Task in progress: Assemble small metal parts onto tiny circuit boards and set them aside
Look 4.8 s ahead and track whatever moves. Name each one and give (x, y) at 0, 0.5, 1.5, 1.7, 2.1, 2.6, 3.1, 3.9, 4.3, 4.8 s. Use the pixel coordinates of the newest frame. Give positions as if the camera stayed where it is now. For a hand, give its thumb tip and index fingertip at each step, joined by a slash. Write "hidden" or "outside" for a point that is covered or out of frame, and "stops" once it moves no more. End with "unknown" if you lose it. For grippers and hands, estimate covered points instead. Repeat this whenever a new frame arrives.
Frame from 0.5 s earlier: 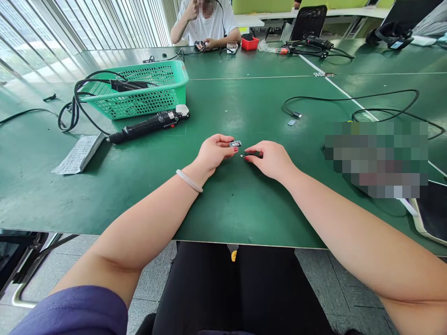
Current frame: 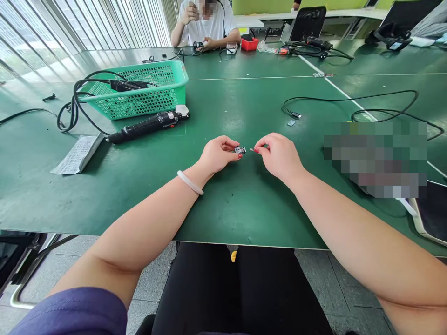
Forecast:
left hand: (241, 158)/(238, 148) (246, 163)/(241, 152) (244, 162)/(240, 151) (244, 162)/(240, 151) (243, 163)/(239, 151) (242, 162)/(239, 151) (242, 163)/(239, 152) (242, 163)/(240, 152) (242, 163)/(240, 152) (247, 147)/(246, 141)
right hand: (258, 149)/(254, 154) (249, 151)/(245, 157) (248, 157)/(241, 152) (247, 157)/(240, 153) (247, 157)/(240, 153) (245, 156)/(239, 154) (245, 157)/(239, 155) (246, 158)/(240, 156) (245, 158)/(241, 156) (245, 153)/(244, 152)

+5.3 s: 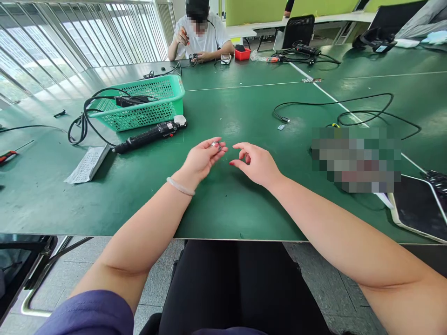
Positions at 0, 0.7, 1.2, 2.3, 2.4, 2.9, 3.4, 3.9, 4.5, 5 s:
tiny circuit board: (216, 145) (139, 184) (141, 185) hidden hidden (220, 151) (232, 159) stops
left hand: (218, 147)/(220, 141) (141, 187)/(143, 181) (141, 187)/(148, 183) (208, 158)/(209, 155) (221, 149)/(224, 147) (220, 152)/(224, 145) (233, 162)/(239, 151) (239, 164)/(243, 151) (240, 160)/(241, 149) (238, 163)/(239, 147)
right hand: (231, 162)/(232, 151) (236, 160)/(234, 150) (237, 160)/(234, 150) (238, 160)/(234, 152) (242, 158)/(237, 152) (242, 163)/(238, 165) (234, 154)/(239, 158) (233, 152)/(243, 159) (237, 154)/(244, 161) (236, 154)/(236, 157)

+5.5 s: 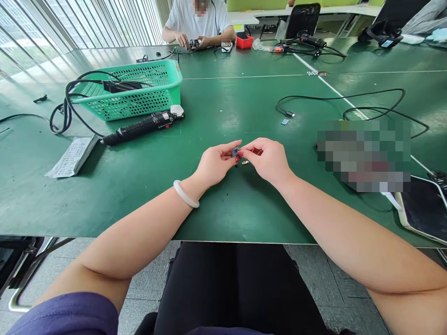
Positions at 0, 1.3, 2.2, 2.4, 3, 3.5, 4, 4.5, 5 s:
left hand: (239, 160)/(242, 142) (232, 151)/(236, 146) (230, 152)/(234, 148) (231, 151)/(233, 148) (229, 150)/(231, 147) (232, 155)/(234, 149) (238, 159)/(236, 154) stops
right hand: (240, 151)/(239, 155) (247, 158)/(244, 155) (251, 154)/(245, 156) (249, 154)/(242, 154) (250, 155)/(243, 158) (241, 157)/(239, 162) (238, 153)/(239, 156) stops

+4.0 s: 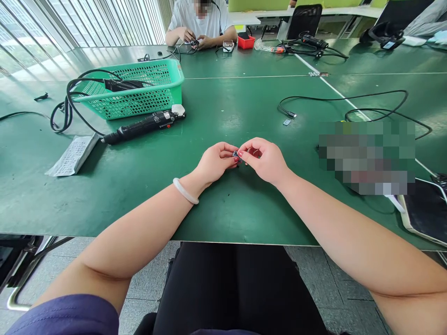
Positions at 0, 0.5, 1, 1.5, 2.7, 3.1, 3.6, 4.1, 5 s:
tiny circuit board: (235, 154) (237, 154) (237, 155) (238, 152) (233, 152) (235, 155) (236, 158) (231, 144) (235, 151)
left hand: (240, 159)/(237, 154) (243, 159)/(237, 154) (243, 158)/(236, 154) (236, 154)/(234, 150) (234, 154)/(230, 150) (237, 157)/(232, 152) (240, 160)/(236, 157) (227, 149)/(229, 145) (237, 153)/(232, 151)
right hand: (240, 153)/(240, 157) (239, 152)/(240, 156) (240, 153)/(238, 152) (249, 148)/(246, 150) (252, 159)/(245, 163) (245, 161)/(244, 163) (243, 157)/(238, 163) (246, 151)/(241, 152) (242, 152)/(244, 158)

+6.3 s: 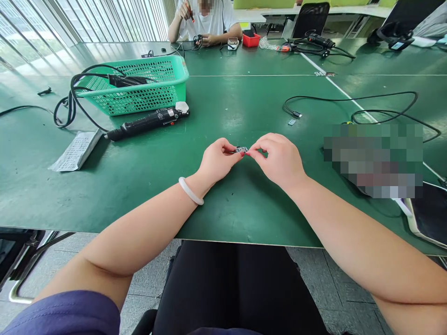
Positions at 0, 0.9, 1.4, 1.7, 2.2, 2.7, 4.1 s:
left hand: (245, 155)/(233, 154) (246, 154)/(234, 154) (248, 154)/(235, 154) (247, 156)/(236, 155) (244, 154)/(237, 154) (242, 153)/(234, 153) (240, 154)/(242, 148)
right hand: (250, 150)/(251, 157) (254, 149)/(252, 156) (251, 149)/(252, 158) (250, 151)/(248, 151) (251, 151)/(244, 153) (259, 156)/(260, 155) (261, 157)/(250, 162)

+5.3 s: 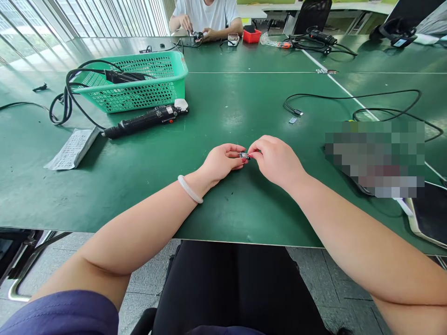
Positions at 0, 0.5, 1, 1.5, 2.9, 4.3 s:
tiny circuit board: (244, 155) (244, 156) (243, 152) (243, 152) (241, 152) (235, 149)
left hand: (247, 160)/(245, 152) (248, 160)/(245, 152) (244, 157)/(242, 149) (241, 152)/(242, 149) (239, 160)/(241, 148) (240, 151)/(241, 147)
right hand: (254, 153)/(249, 158) (253, 152)/(249, 158) (246, 157)/(242, 154) (245, 156)/(242, 154) (244, 155)/(240, 153) (238, 156)/(240, 152)

